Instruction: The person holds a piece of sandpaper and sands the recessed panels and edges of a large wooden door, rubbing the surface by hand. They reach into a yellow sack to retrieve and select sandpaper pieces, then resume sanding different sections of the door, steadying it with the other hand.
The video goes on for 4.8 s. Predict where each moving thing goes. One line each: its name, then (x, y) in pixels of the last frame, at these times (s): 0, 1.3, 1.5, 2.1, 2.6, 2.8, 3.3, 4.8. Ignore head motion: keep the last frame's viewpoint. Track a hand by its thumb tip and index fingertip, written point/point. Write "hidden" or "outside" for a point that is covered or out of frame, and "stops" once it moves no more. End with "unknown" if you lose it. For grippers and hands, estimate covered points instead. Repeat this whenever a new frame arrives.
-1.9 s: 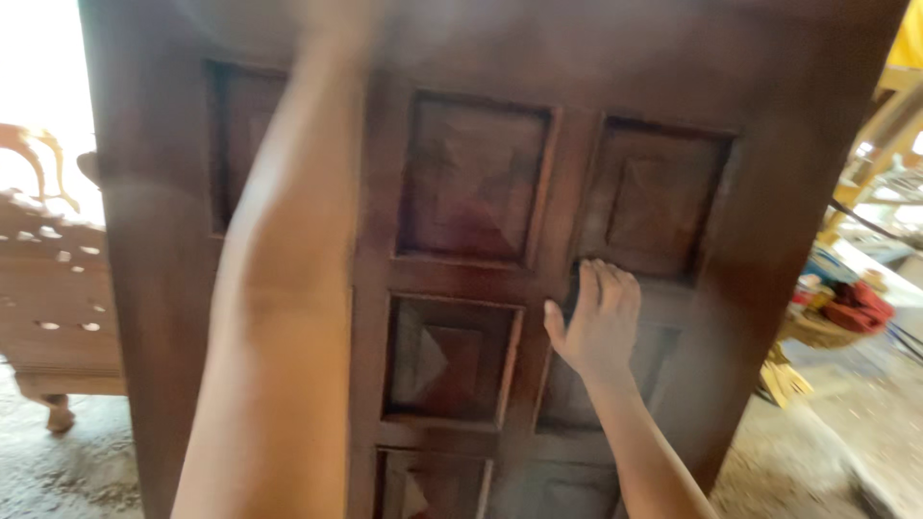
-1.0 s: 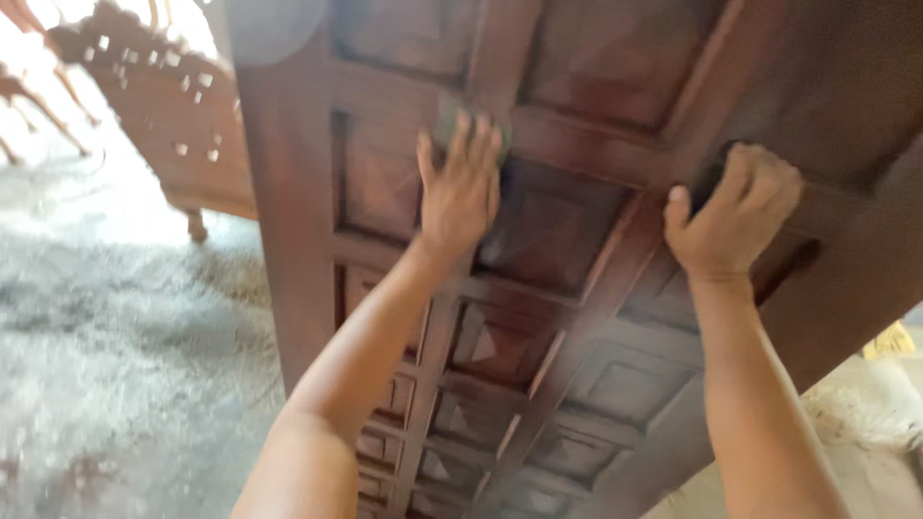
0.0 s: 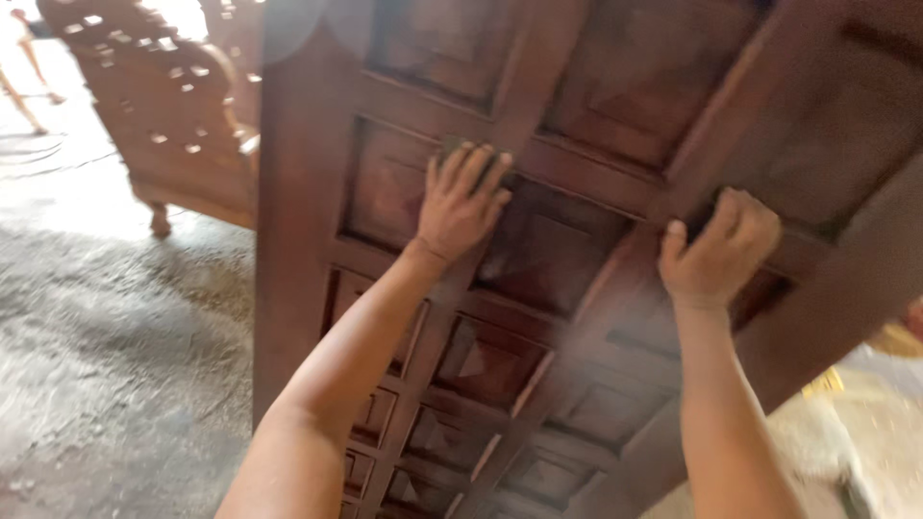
piece of sandpaper: (473, 161) (601, 50) (592, 67) (608, 94) (686, 93) (642, 185) (456, 99) hidden
left hand: (500, 197)/(498, 157) (606, 96)/(617, 47) (597, 96)/(611, 46) (614, 122)/(634, 77) (696, 139)/(698, 103) (624, 190)/(625, 177) (466, 123)/(463, 78) outside

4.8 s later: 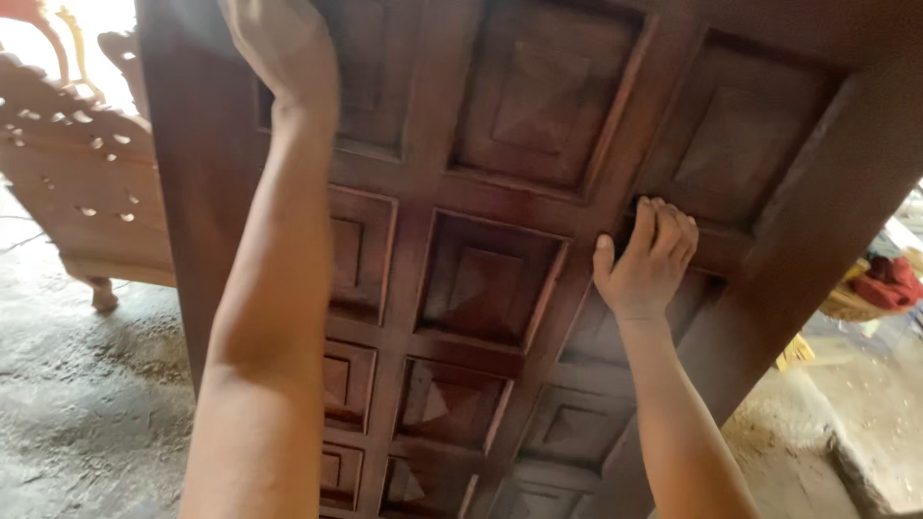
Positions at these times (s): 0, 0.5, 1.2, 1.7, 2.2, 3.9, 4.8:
piece of sandpaper: hidden (378, 80) (383, 127) (386, 158) (425, 135) outside outside
left hand: (285, 12)/outside (394, 123)/(400, 97) (308, 113)/(301, 114) (382, 174)/(383, 167) (440, 176)/(439, 145) outside outside
right hand: (606, 233)/(643, 201) (606, 234)/(643, 203) (611, 235)/(643, 205) (610, 232)/(643, 201) (617, 239)/(650, 207) (493, 395)/(523, 358) outside

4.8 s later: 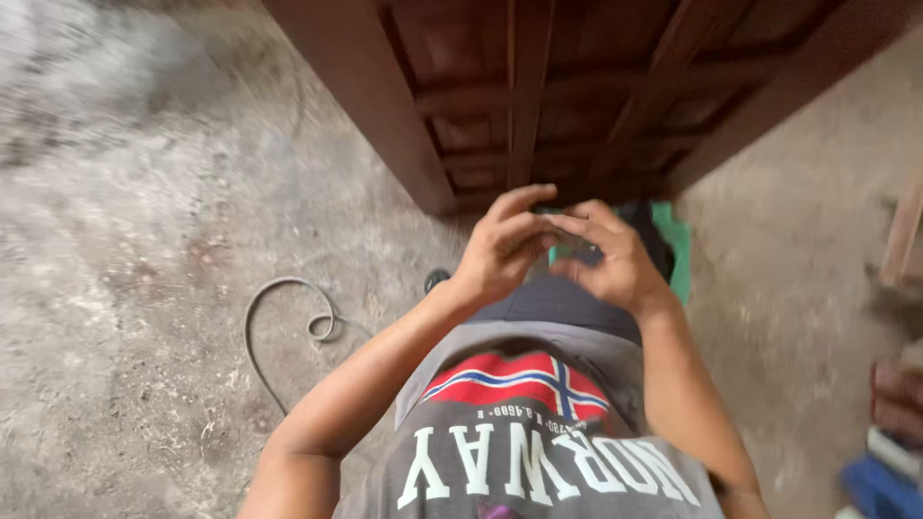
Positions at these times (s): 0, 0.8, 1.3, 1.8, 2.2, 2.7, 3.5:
piece of sandpaper: (551, 223) (522, 293) (574, 315) (678, 75) hidden hidden hidden
left hand: (549, 248)/(554, 234) (362, 268)/(368, 259) (399, 229)/(402, 213) unknown
right hand: (550, 271)/(552, 219) (520, 293)/(525, 281) (576, 316)/(590, 306) (687, 97)/(691, 63) unknown

